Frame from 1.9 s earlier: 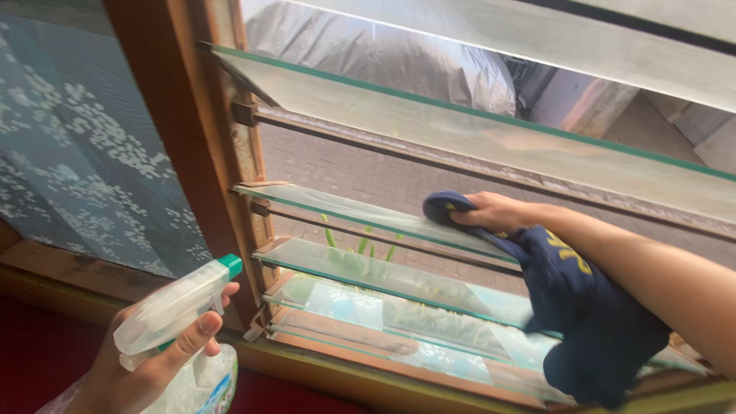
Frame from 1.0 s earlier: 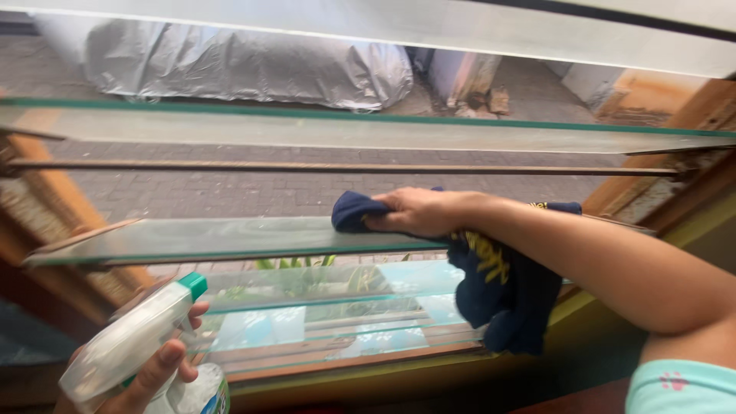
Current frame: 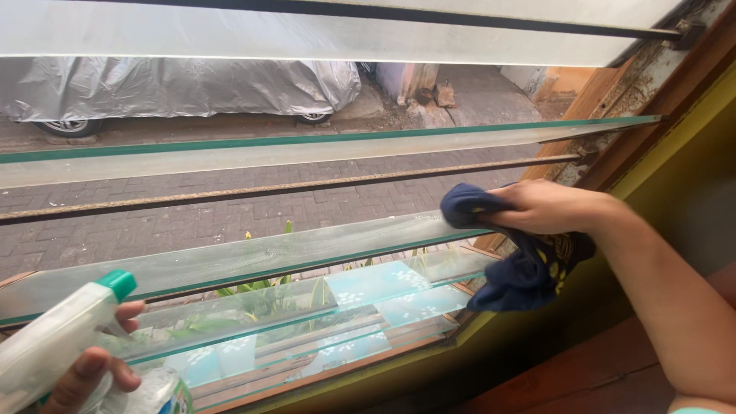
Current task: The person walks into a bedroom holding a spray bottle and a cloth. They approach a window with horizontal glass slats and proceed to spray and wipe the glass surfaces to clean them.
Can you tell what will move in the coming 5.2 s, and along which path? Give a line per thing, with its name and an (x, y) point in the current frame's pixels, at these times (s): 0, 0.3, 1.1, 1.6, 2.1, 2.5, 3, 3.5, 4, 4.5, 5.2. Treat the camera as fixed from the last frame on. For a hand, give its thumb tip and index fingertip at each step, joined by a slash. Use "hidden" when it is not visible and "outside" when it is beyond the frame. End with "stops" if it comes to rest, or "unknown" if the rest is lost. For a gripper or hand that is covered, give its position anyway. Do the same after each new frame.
clear spray bottle with green nozzle: (90, 370) (98, 363) (407, 381) (389, 359) (178, 374) (140, 382) outside outside outside outside outside
navy cloth with yellow smiley print: (517, 253) (515, 257) (446, 317) (446, 325) (603, 218) (533, 275) (526, 264) (494, 290) (287, 289) (280, 294) (476, 298)
left hand: (100, 354)/(111, 305) (116, 338)/(118, 306) (420, 357)/(433, 340) (397, 327)/(419, 316) (180, 348)/(230, 325) (118, 360)/(166, 339) (109, 402)/(115, 372) outside/(79, 386) outside outside outside/(59, 374)
right hand: (488, 221)/(477, 208) (502, 232)/(490, 209) (438, 358)/(461, 293) (455, 349)/(446, 312) (529, 220)/(508, 193) (461, 197)/(457, 200) (441, 206)/(434, 199) (429, 215)/(412, 199) (131, 245)/(100, 226) (74, 236)/(43, 221) (482, 343)/(442, 318)

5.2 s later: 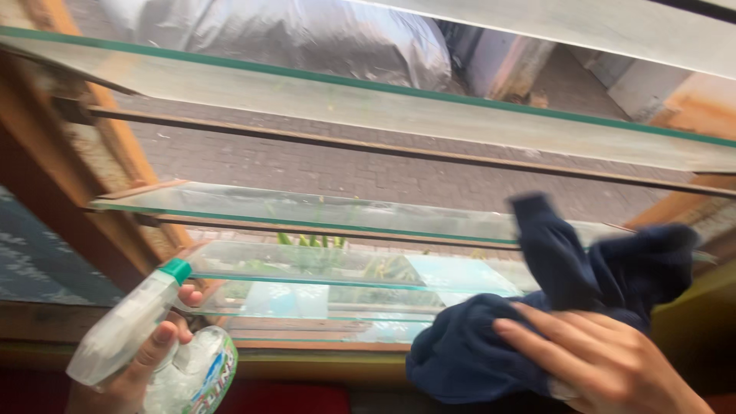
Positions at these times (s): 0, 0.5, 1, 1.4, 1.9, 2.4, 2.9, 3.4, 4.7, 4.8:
clear spray bottle with green nozzle: (167, 351) (240, 328) (254, 332) (244, 322) (220, 325) (214, 325) (194, 340) (174, 342) (213, 360) (223, 361)
navy cloth with yellow smiley print: (552, 305) (539, 342) (540, 330) (524, 305) (491, 305) (409, 310) (357, 303) (331, 304) (520, 349) (519, 338)
left hand: (170, 326)/(175, 281) (265, 289)/(260, 271) (274, 296)/(267, 278) (261, 294)/(256, 278) (257, 291)/(237, 280) (239, 292)/(229, 275) (216, 308)/(210, 291) (195, 303)/(186, 289) (226, 328)/(207, 306) (238, 328)/(223, 305)
right hand: (549, 349)/(514, 316) (551, 268)/(569, 262) (542, 264)/(539, 253) (479, 262)/(454, 241) (426, 271)/(410, 246) (347, 253)/(339, 239) (277, 244)/(267, 231) (249, 244)/(248, 238) (492, 285)/(490, 279) (437, 283)/(435, 272)

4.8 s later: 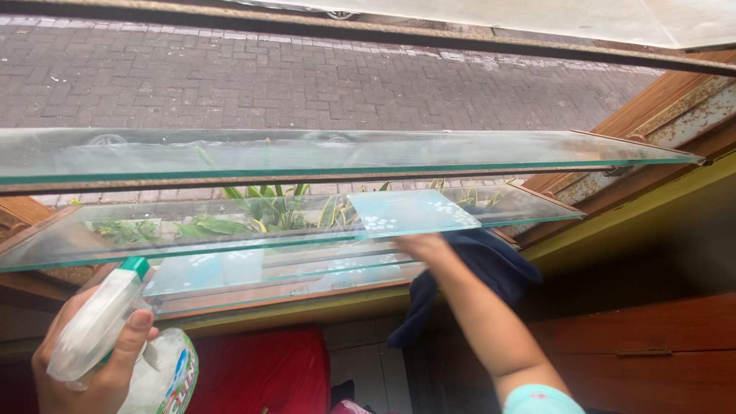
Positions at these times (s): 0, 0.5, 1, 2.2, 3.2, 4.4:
clear spray bottle with green nozzle: (132, 351) (122, 379) (106, 376) (157, 368) (184, 344) (113, 402)
navy cloth with yellow smiley print: (477, 270) (434, 254) (297, 276) (442, 324) (434, 288) (252, 320)
left hand: (145, 312)/(123, 286) (136, 331)/(124, 315) (116, 328)/(104, 311) (166, 326)/(156, 313) (194, 307)/(180, 293) (124, 358)/(102, 342)
right hand: (394, 223)/(392, 211) (354, 227)/(354, 209) (237, 260)/(226, 241) (456, 285)/(460, 261) (404, 230)/(403, 212) (177, 273)/(171, 262)

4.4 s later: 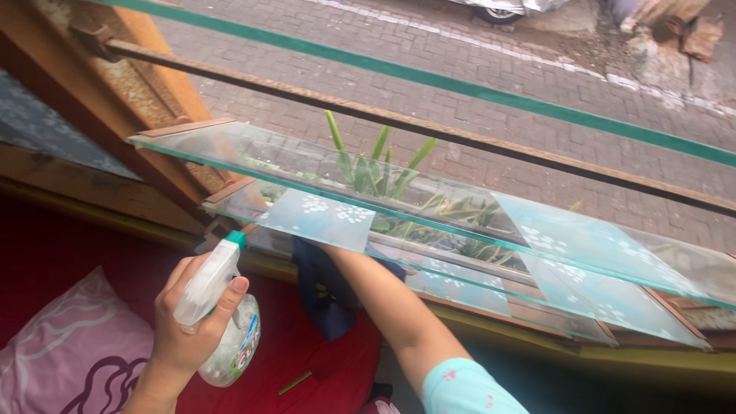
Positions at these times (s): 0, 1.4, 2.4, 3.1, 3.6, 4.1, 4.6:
clear spray bottle with green nozzle: (223, 313) (188, 342) (178, 355) (183, 334) (171, 344) (127, 345) (114, 391)
navy cloth with yellow smiley print: (331, 285) (285, 312) (324, 253) (304, 262) (284, 280) (281, 264) (242, 224)
left hand: (241, 279)/(229, 258) (201, 300)/(188, 283) (194, 315)/(178, 294) (198, 291)/(182, 270) (186, 297)/(171, 277) (126, 296)/(116, 267) (122, 335)/(113, 312)
right hand: (286, 219)/(284, 208) (274, 309)/(249, 286) (289, 188)/(272, 178) (243, 286)/(222, 275) (245, 282)/(217, 263) (221, 190)/(157, 173) (283, 140)/(249, 117)

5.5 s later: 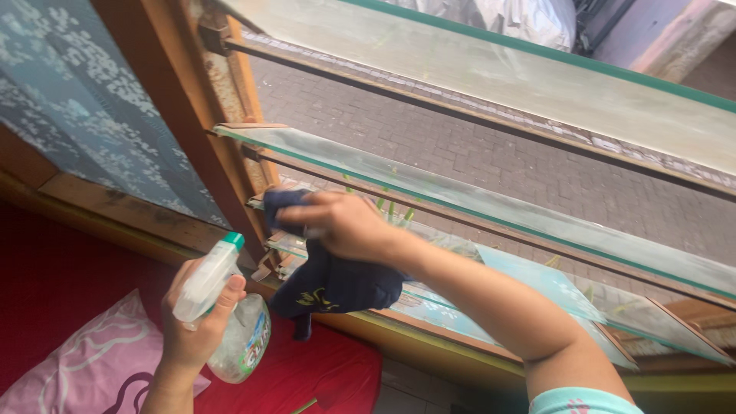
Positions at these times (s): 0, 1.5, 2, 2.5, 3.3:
clear spray bottle with green nozzle: (228, 313) (403, 367) (487, 394) (502, 409) (456, 383)
navy cloth with yellow smiley print: (331, 274) (442, 344) (500, 373) (501, 399) (467, 378)
left hand: (240, 278)/(232, 262) (419, 369)/(421, 344) outside/(482, 367) outside/(503, 390) (467, 391)/(460, 364)
right hand: (316, 241)/(284, 226) (453, 363)/(458, 341) outside/(491, 386) outside/(492, 411) (465, 400)/(474, 392)

